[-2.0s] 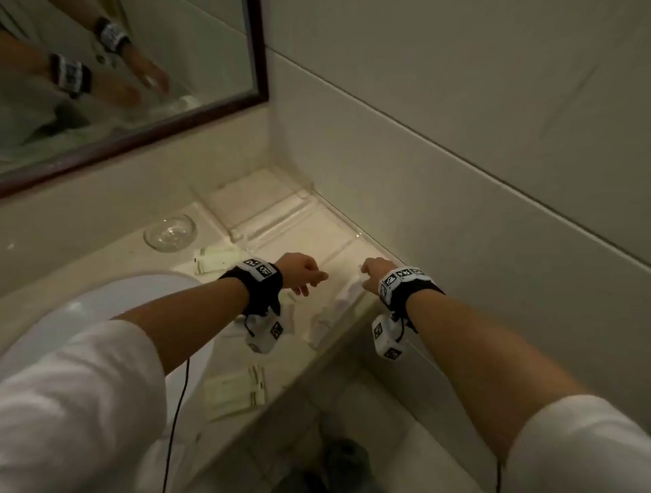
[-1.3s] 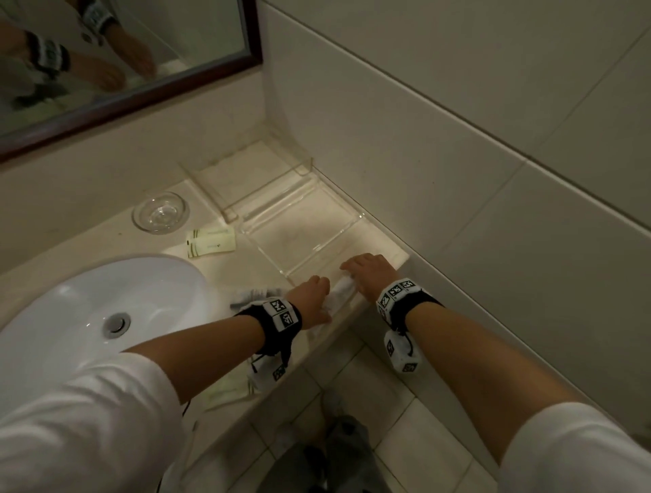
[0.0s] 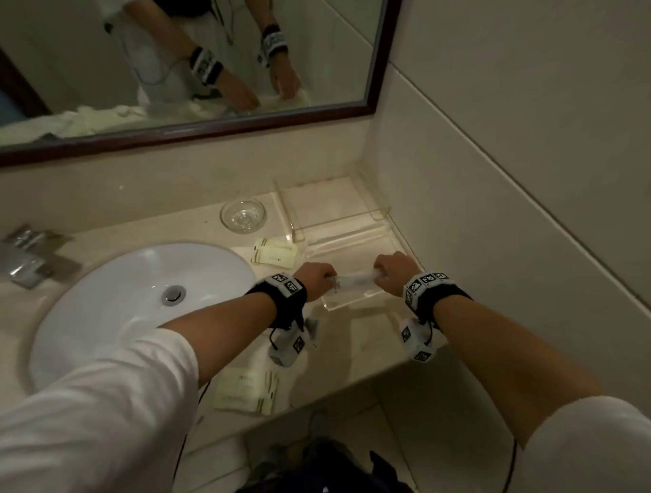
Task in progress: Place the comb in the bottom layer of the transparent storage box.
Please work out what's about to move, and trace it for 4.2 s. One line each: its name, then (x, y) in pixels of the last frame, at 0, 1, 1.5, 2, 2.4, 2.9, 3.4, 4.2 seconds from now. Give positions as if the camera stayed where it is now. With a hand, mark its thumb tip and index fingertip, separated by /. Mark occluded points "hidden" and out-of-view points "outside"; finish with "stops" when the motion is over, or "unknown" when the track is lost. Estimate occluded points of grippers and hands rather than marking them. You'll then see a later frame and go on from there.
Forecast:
comb in long white wrapper: (355, 281) (367, 280) (373, 280) (370, 279) (368, 280) (380, 273) stops
clear packet with dark razor: (310, 328) (310, 328) (310, 328) (310, 328) (310, 328) (310, 328) (289, 322) (305, 320)
left hand: (333, 279)/(333, 276) (341, 289)/(337, 283) (335, 291)/(341, 279) (339, 298)/(340, 286) (338, 292)/(339, 275) (275, 294)/(263, 285) (271, 321)/(258, 311) (285, 321)/(282, 313)
right hand: (378, 274)/(377, 267) (382, 273)/(379, 274) (395, 270)/(383, 267) (391, 269)/(384, 267) (389, 274)/(390, 268) (310, 307)/(302, 287) (310, 338)/(265, 310) (292, 316)/(296, 309)

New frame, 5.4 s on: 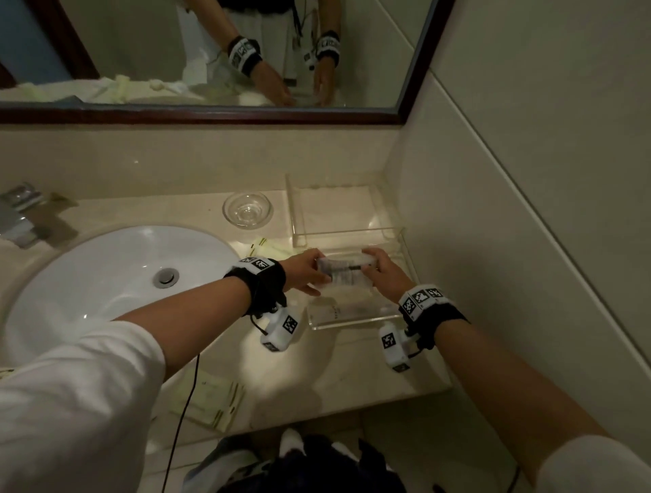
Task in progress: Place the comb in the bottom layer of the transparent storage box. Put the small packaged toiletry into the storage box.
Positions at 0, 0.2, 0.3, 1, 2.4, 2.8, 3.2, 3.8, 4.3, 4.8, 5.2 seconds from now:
clear packet with dark razor: (345, 269) (354, 272) (355, 272) (365, 274) (369, 271) (370, 271) (391, 268) stops
small pale yellow toiletry packet: (267, 250) (267, 250) (267, 250) (267, 250) (267, 250) (267, 250) (267, 250) (269, 252) (270, 250) (269, 243) (308, 248)
left hand: (328, 280)/(326, 266) (341, 280)/(337, 269) (343, 279)/(339, 269) (350, 272)/(344, 272) (358, 260)/(352, 271) (353, 252)/(348, 264) (279, 233)/(274, 238) (256, 251)/(244, 244) (259, 255)/(251, 244) (255, 241)/(246, 239) (289, 249)/(287, 232)
right hand: (360, 266)/(363, 249) (373, 264)/(375, 269) (376, 264)/(375, 271) (383, 265)/(385, 275) (397, 263)/(396, 253) (391, 254)/(393, 243) (301, 242)/(307, 233) (280, 260)/(288, 242) (279, 261)/(288, 244) (279, 252)/(289, 242) (317, 246)/(331, 235)

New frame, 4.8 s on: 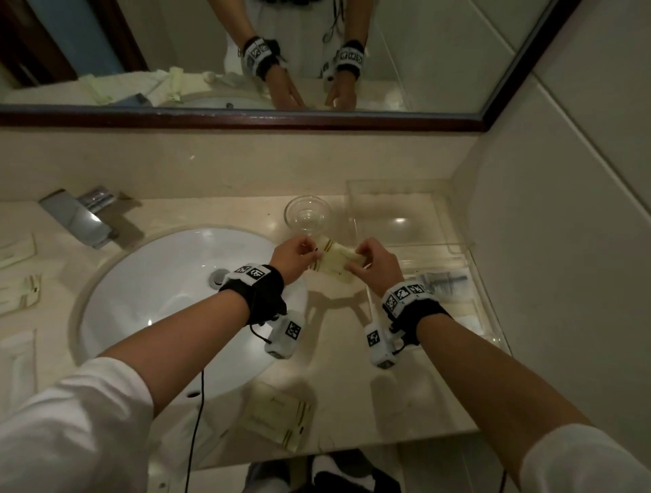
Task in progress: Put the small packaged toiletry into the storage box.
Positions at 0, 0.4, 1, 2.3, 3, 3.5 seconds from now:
small pale yellow toiletry packet: (337, 258) (381, 267) (411, 291) (399, 285) stops
left hand: (322, 254)/(315, 253) (359, 266)/(356, 246) (385, 273)/(382, 273) (370, 273)/(368, 270) (385, 296)/(377, 276) (383, 294)/(377, 276)
right hand: (345, 267)/(356, 256) (388, 264)/(402, 252) (423, 281)/(427, 276) (410, 278)/(413, 282) (402, 294)/(408, 274) (419, 297)/(414, 284)

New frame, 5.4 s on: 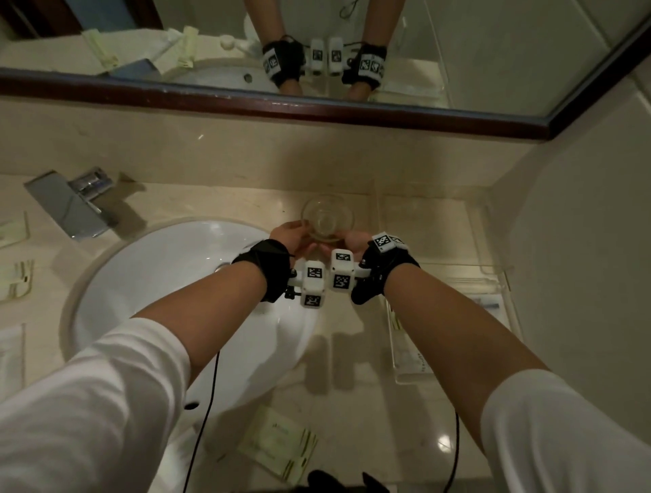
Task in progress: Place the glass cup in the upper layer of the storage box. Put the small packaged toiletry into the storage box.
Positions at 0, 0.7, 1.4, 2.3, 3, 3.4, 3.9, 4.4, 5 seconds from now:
shallow clear glass cup: (327, 219) (389, 197) (447, 217) (444, 212) stops
left hand: (314, 229)/(311, 225) (371, 208)/(365, 201) (434, 228)/(424, 223) (435, 225)/(426, 228) (427, 220)/(427, 232) (411, 224)/(421, 234) (305, 308)/(306, 311) (245, 393)/(244, 390) (256, 450)/(270, 407)
right hand: (327, 235)/(322, 238) (396, 219)/(388, 218) (458, 239)/(443, 239) (464, 226)/(447, 232) (475, 225)/(451, 243) (484, 243)/(472, 248) (407, 309)/(400, 313) (302, 407)/(316, 402) (284, 469)/(308, 434)

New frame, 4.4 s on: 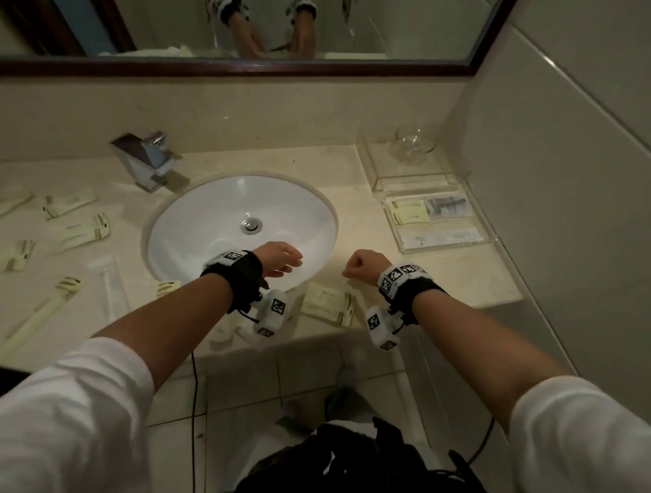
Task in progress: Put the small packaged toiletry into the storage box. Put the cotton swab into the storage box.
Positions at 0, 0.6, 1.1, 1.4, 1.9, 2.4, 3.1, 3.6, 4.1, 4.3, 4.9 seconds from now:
small pale yellow toiletry packet: (328, 304) (326, 302) (329, 300) (337, 269) (362, 236) (404, 210) stops
left hand: (301, 263)/(301, 259) (316, 306)/(318, 281) (322, 288)/(321, 279) (321, 263)/(319, 262) (346, 230)/(342, 233) (387, 199)/(385, 202) (393, 199)/(387, 202) (393, 201)/(389, 195) (402, 217)/(400, 202) stops
right hand: (343, 271)/(351, 272) (338, 318)/(350, 292) (347, 307)/(355, 291) (352, 273)/(356, 268) (383, 239)/(384, 239) (423, 210)/(425, 213) (421, 208)/(425, 212) (425, 207)/(429, 204) (424, 222)/(418, 205) (427, 215)/(420, 205) (424, 220)/(417, 201)

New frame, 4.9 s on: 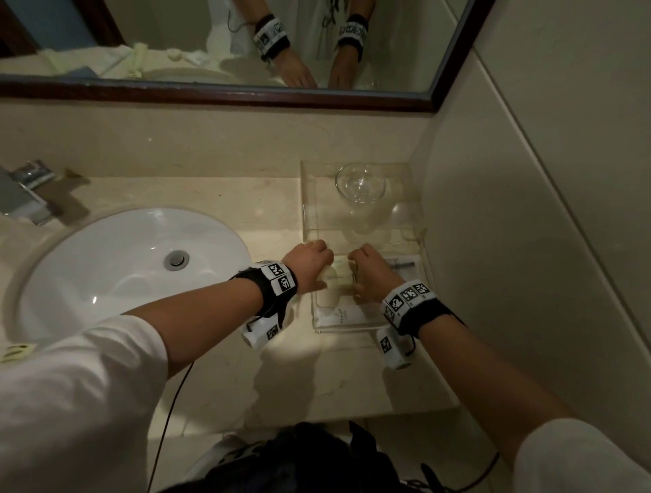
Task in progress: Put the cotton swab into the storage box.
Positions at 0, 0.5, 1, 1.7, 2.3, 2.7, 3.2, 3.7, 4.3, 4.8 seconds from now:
translucent cotton swab packet: (134, 403) (134, 403) (134, 403) (134, 403) (142, 405) (148, 403) (205, 346) (314, 298) (383, 273) (391, 264)
left hand: (327, 283)/(329, 259) (261, 264)/(263, 253) (122, 324)/(124, 311) (89, 414)/(93, 386) (94, 418)/(96, 401) (103, 406)/(105, 394) (168, 349)/(158, 344) (295, 299)/(289, 294) (376, 265)/(368, 261) (385, 256)/(378, 253)
right hand: (354, 287)/(350, 262) (288, 276)/(287, 261) (171, 335)/(175, 317) (126, 393)/(128, 365) (141, 385)/(145, 382) (142, 382)/(145, 378) (204, 323)/(202, 330) (334, 288)/(336, 291) (410, 263)/(412, 265) (402, 268)/(415, 254)

